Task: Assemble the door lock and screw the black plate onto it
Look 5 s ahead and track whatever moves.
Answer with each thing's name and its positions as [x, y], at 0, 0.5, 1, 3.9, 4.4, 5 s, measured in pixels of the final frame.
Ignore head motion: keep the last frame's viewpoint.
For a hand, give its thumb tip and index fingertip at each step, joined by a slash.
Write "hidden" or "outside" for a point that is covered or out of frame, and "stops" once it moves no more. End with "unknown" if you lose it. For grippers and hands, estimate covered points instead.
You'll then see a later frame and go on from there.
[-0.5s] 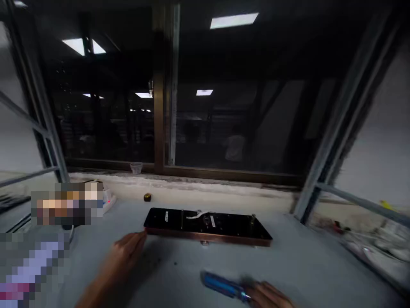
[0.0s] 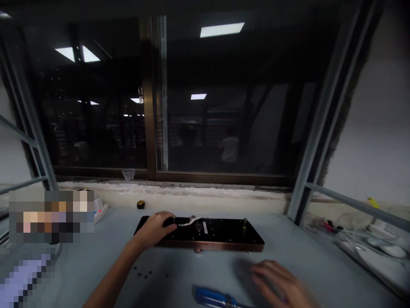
long black plate: [200, 229] [200, 229] [199, 227] hidden hidden [162, 289]
left hand: [175, 224]/[178, 220] [177, 224]/[182, 219] [177, 218]/[182, 216] [126, 234]/[130, 230] [148, 219]/[148, 214] [154, 218]/[155, 219]
right hand: [254, 276]/[247, 274] [240, 224]/[234, 225] [240, 220]/[234, 219] unknown

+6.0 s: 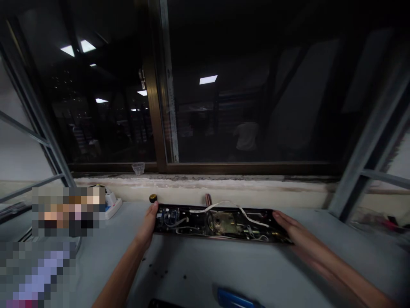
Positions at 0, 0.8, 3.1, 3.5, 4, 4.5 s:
copper-edged door lock body: [219, 223] [218, 222] [209, 226] [209, 227] [212, 226] [214, 225]
small round metal lock part: hidden hidden hidden [211, 209] [283, 293] [281, 295]
left hand: [159, 202]/[166, 206] [162, 203]/[166, 206] [158, 209]/[164, 211] stops
right hand: [270, 212]/[262, 211] [270, 208]/[261, 204] [225, 220]/[221, 218] [215, 211]/[212, 211] [283, 301]/[277, 303] [264, 201]/[260, 214]

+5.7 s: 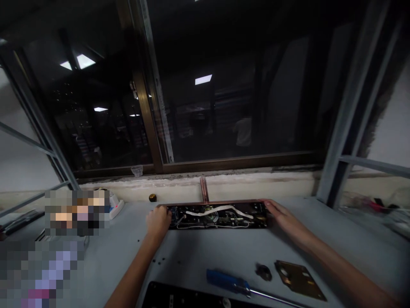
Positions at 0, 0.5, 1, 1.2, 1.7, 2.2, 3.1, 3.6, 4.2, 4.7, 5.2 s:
short grey connector wire: [168, 215] [172, 216] [174, 217] [181, 218] [181, 217] [184, 216] [166, 234] [169, 240] stops
left hand: [169, 211]/[167, 214] [169, 212]/[170, 214] [171, 213]/[172, 216] [176, 214]/[175, 216] [184, 214]/[180, 224] [185, 213]/[182, 219] [166, 231]/[164, 241] [177, 205]/[176, 215] [176, 201]/[178, 208] [178, 205]/[177, 209] [179, 205]/[177, 210]

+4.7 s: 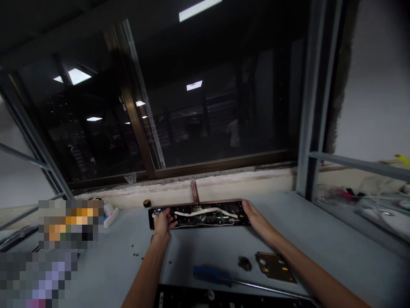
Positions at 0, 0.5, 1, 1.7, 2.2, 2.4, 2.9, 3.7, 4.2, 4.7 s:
thick white cable: [208, 210] [208, 210] [208, 210] [214, 226] [209, 230] [206, 218] [244, 294] [223, 273] stops
left hand: [169, 209]/[168, 212] [170, 209]/[168, 213] [167, 211]/[163, 217] [167, 215]/[170, 213] [167, 213]/[170, 212] [169, 213]/[171, 211] [169, 215]/[170, 210] [165, 224]/[170, 211] [162, 222]/[170, 212] [161, 220]/[168, 214]
right hand: [242, 201]/[234, 202] [243, 201]/[235, 202] [241, 198]/[240, 193] [169, 215]/[171, 214] [166, 212]/[169, 217] [160, 208]/[165, 215] [169, 292]/[167, 289] [169, 229]/[175, 231] [167, 227]/[170, 228] unknown

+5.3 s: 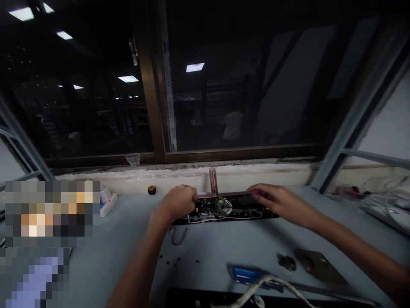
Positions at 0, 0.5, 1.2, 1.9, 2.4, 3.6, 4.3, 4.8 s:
thin grey connector wire: hidden [208, 217] [204, 217] [193, 245] [188, 271] stops
left hand: [190, 204]/[196, 204] [207, 219]/[204, 223] [207, 217]/[202, 222] [191, 241]/[190, 254] [189, 217]/[184, 219] unknown
right hand: [253, 195]/[247, 194] [287, 203]/[277, 203] [278, 209]/[273, 188] [277, 211]/[273, 190] [276, 212]/[273, 189] [277, 212]/[274, 190] [277, 204]/[265, 200] [309, 207]/[295, 207]

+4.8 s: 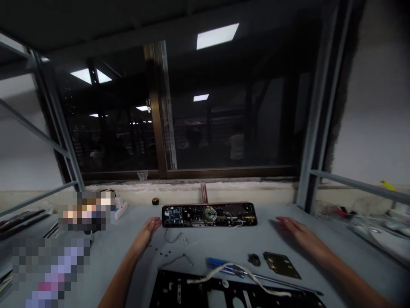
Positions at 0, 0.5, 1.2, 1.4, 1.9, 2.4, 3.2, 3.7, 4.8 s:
left hand: [154, 219]/[162, 219] [142, 229]/[147, 225] [144, 234]/[148, 228] [144, 234]/[148, 228] [148, 225]/[150, 223] [148, 227]/[151, 224] [148, 227]/[151, 224] [148, 228]/[151, 224] [156, 212]/[160, 213]
right hand: [283, 219]/[275, 220] [292, 228]/[283, 227] [286, 236]/[278, 231] stops

